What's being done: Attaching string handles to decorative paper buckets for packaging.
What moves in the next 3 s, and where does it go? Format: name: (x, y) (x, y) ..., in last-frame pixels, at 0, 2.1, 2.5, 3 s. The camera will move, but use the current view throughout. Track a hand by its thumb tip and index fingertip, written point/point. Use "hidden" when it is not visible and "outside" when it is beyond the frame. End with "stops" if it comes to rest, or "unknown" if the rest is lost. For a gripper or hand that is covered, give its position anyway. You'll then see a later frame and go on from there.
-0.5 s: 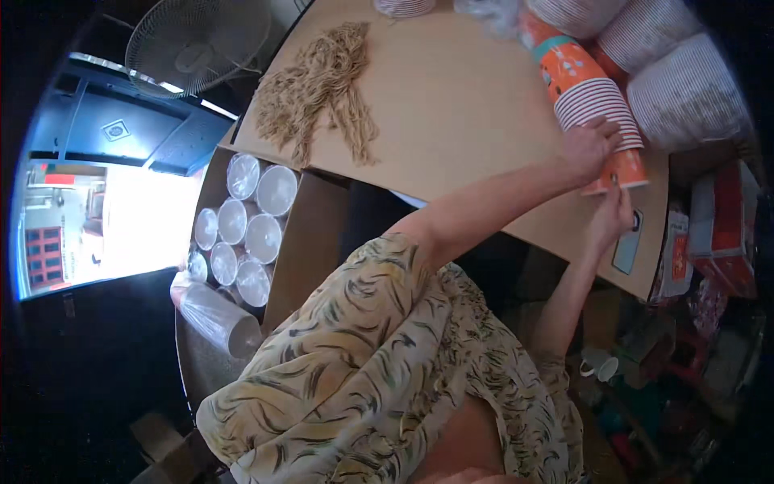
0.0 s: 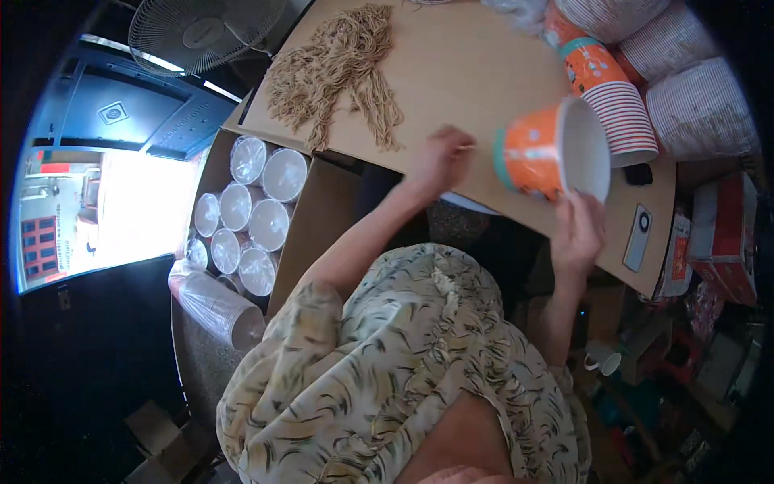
orange paper bucket: (554, 151) (478, 108) stops
tan string handle: (464, 148) (450, 178) (446, 177) (444, 201)
left hand: (468, 150)/(474, 143) (459, 128)/(462, 117) (469, 126)/(471, 107) (478, 137)/(484, 115)
right hand: (564, 198)/(567, 190) (521, 195)/(521, 195) (485, 137)/(492, 140) (486, 139)/(493, 143)

